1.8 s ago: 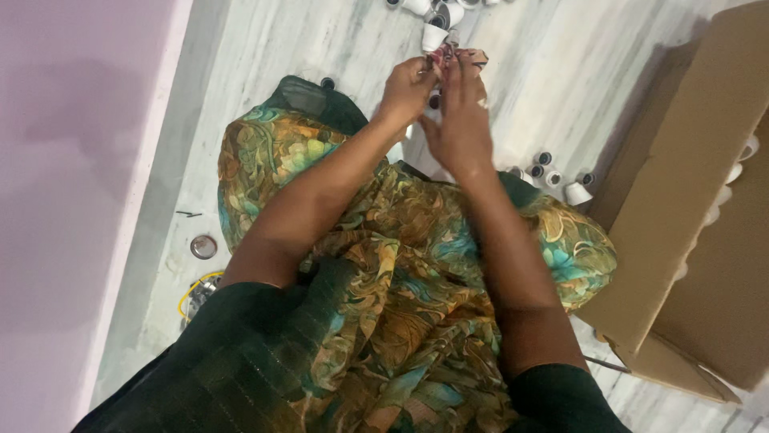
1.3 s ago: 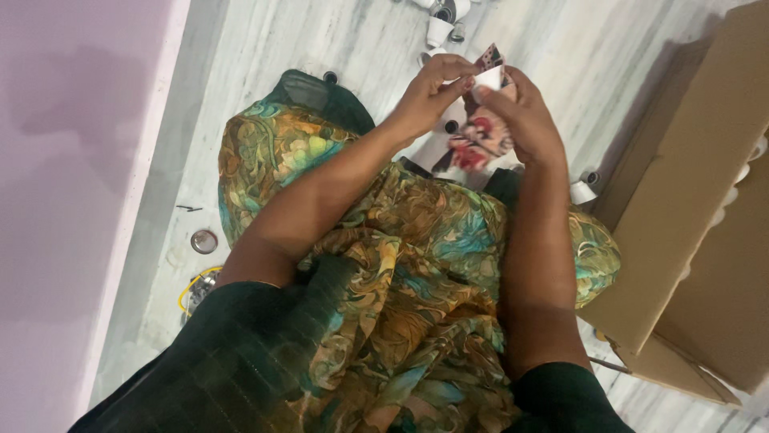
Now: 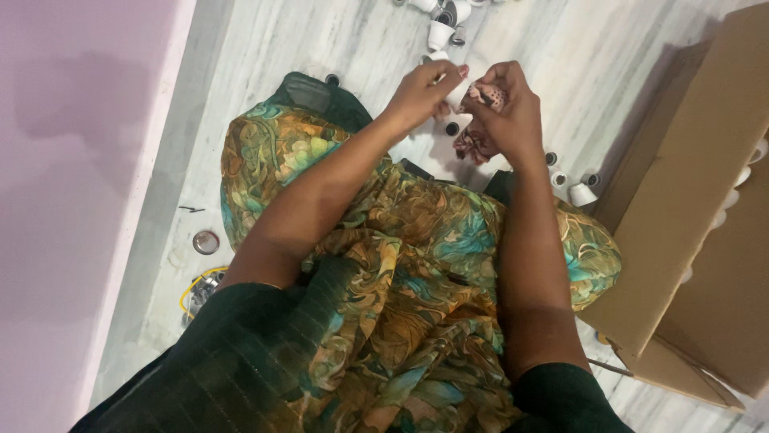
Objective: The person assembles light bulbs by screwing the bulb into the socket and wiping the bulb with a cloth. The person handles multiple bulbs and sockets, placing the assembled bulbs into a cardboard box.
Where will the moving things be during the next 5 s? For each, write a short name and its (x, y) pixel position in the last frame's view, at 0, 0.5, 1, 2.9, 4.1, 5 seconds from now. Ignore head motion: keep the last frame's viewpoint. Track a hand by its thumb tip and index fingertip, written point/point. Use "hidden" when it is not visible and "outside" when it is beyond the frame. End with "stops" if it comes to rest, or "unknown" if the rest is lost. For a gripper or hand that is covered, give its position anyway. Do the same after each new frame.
pink patterned cloth: (481, 120) (477, 142) (673, 123) (645, 98) (496, 118) (504, 124)
white plastic bulb housing: (457, 91) (471, 91) (691, 59) hidden hidden hidden
white light bulb with dome: hidden hidden hidden outside (495, 71) (509, 69)
left hand: (465, 73)/(465, 84) (473, 111)/(486, 79) (466, 80)/(467, 54) outside (502, 101)/(497, 48) (494, 89)/(499, 43)
right hand: (469, 104)/(485, 82) (470, 102)/(469, 87) (639, 102)/(652, 92) (671, 86)/(685, 67) (537, 63)/(534, 39) (543, 58)/(524, 42)

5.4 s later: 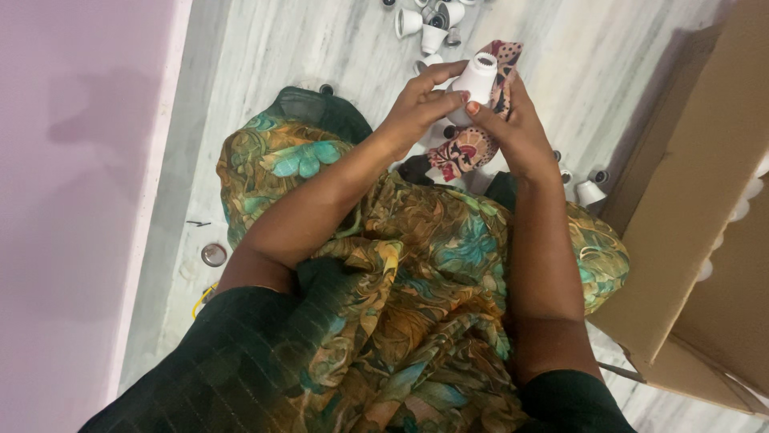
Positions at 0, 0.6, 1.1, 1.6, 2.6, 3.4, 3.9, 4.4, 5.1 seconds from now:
pink patterned cloth: (471, 142) (471, 144) (471, 147) (471, 147) (471, 147) (509, 102) (464, 96) (483, 141) (489, 143)
white light bulb with dome: (473, 89) (472, 91) (472, 92) (471, 92) (470, 94) (467, 84) (453, 102) (477, 97) (475, 107)
left hand: (461, 97)/(467, 65) (461, 97)/(467, 69) (462, 100)/(467, 70) (466, 99)/(469, 73) (459, 101)/(466, 71) (472, 107)/(462, 62) (466, 117)/(453, 64) (474, 119)/(471, 65) (472, 114)/(468, 60)
right hand: (471, 108)/(490, 63) (470, 111)/(488, 66) (468, 111)/(487, 65) (467, 111)/(486, 67) (465, 112)/(483, 71) (534, 73)/(517, 63) (467, 98)/(461, 63) (526, 76)/(502, 56) (518, 78)/(504, 54)

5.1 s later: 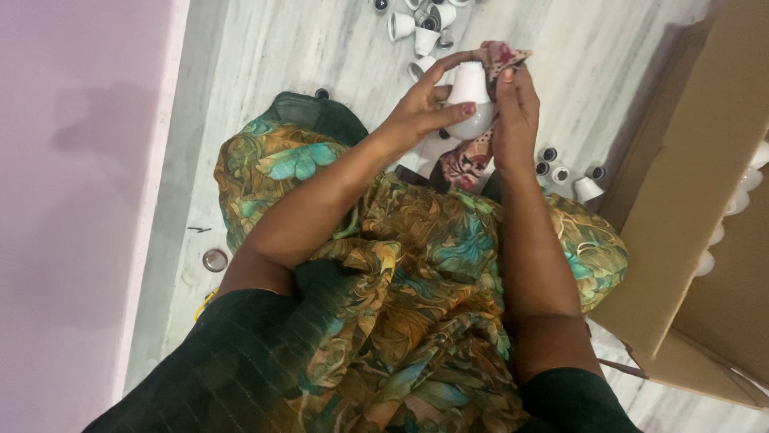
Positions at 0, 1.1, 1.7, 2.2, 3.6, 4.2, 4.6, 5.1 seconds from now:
pink patterned cloth: (483, 138) (485, 135) (476, 132) (483, 143) (459, 90) (511, 105) (479, 103) (482, 87)
white light bulb with dome: (469, 102) (476, 95) (468, 92) (477, 103) hidden (494, 105) (465, 96) (459, 82)
left hand: (466, 109)/(461, 55) (470, 112)/(469, 46) (466, 111)/(466, 53) (460, 105)/(466, 65) (471, 122)/(466, 72) (478, 129)/(482, 74) (479, 119)/(473, 72) (468, 101)/(459, 61)
right hand: (511, 72)/(496, 48) (529, 70)/(502, 58) (493, 77)/(486, 57) (518, 78)/(495, 61) (471, 91)/(467, 68) (549, 68)/(520, 62) (507, 79)/(486, 73) (496, 85)/(495, 51)

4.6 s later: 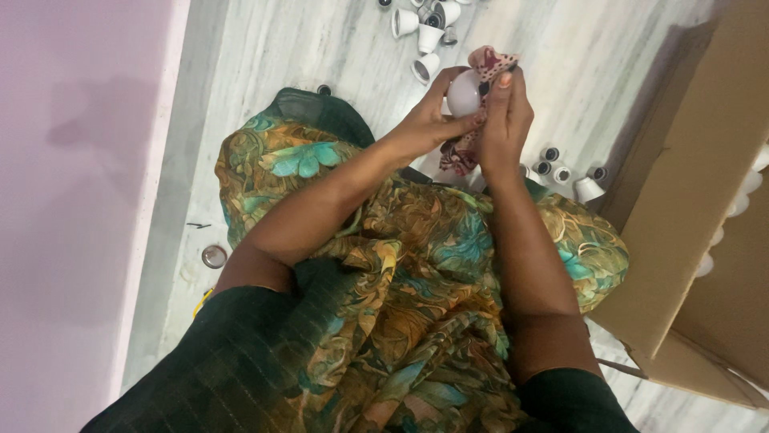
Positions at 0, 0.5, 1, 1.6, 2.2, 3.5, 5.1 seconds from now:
pink patterned cloth: (481, 102) (483, 86) (498, 121) (465, 80) (475, 102) (460, 64) (667, 189)
white light bulb with dome: (466, 95) (460, 81) (480, 92) (453, 110) (462, 102) (441, 47) hidden
left hand: (480, 118)/(474, 71) (469, 100)/(460, 60) (466, 103)/(470, 64) (463, 91)/(461, 64) (469, 101)/(456, 77) (437, 65)/(431, 44) (463, 91)/(453, 62)
right hand: (508, 77)/(487, 72) (498, 84)/(497, 50) (524, 67)/(498, 60) (474, 88)/(475, 58) (483, 83)/(477, 67) (456, 87)/(480, 44) (724, 130)/outside

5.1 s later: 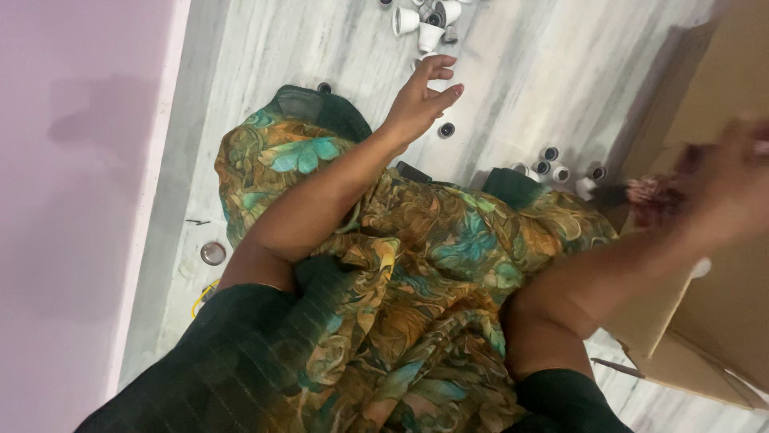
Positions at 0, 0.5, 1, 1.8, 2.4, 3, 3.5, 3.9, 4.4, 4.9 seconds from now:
pink patterned cloth: (658, 192) (628, 117) (609, 93) (439, 77) (488, 135) (500, 142) (507, 104) (483, 138) (484, 126) (496, 107)
white plastic bulb housing: hidden hidden hidden hidden (489, 80) (494, 63) (458, 67) (464, 84) (465, 87) (481, 80)
left hand: (460, 91)/(451, 62) (514, 4)/outside (466, 2)/(468, 1) (440, 90)/(446, 87) (464, 83)/(481, 70) (477, 88)/(485, 75) (472, 80)/(462, 56) (483, 106)/(478, 65) (476, 110)/(480, 79) (476, 76)/(481, 66)
right hand: (715, 135)/outside (642, 104)/(687, 71) (617, 81)/(639, 50) (455, 121)/(455, 63) (474, 90)/(472, 79) (493, 79)/(481, 91) (510, 75)/(508, 70) (485, 106)/(484, 80) (474, 103)/(481, 74) (485, 93)/(496, 68)

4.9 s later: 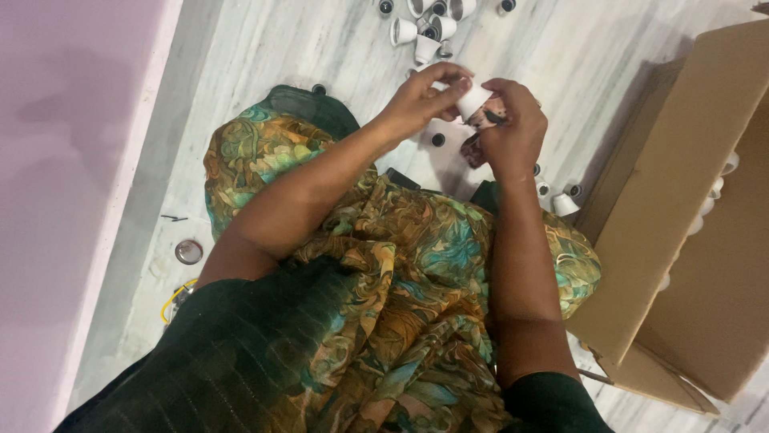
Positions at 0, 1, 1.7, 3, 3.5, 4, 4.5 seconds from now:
pink patterned cloth: (484, 126) (482, 131) (480, 140) (486, 141) (693, 227) (590, 147) (493, 94)
white plastic bulb housing: (471, 99) (473, 101) (476, 102) (490, 88) hidden hidden hidden
white plastic bulb housing: (416, 77) (416, 77) (416, 77) (416, 77) (416, 77) (440, 86) (537, 101)
left hand: (468, 95)/(471, 86) (466, 108)/(469, 86) (464, 112)/(474, 83) (459, 97)/(458, 82) (441, 107)/(436, 83) (437, 105)/(431, 89) (454, 101)/(456, 72)
right hand: (474, 112)/(487, 89) (476, 105)/(489, 84) (477, 105)/(486, 84) (492, 123)/(494, 99) (745, 196)/(746, 212) (606, 132)/(630, 108) (501, 107)/(497, 89)

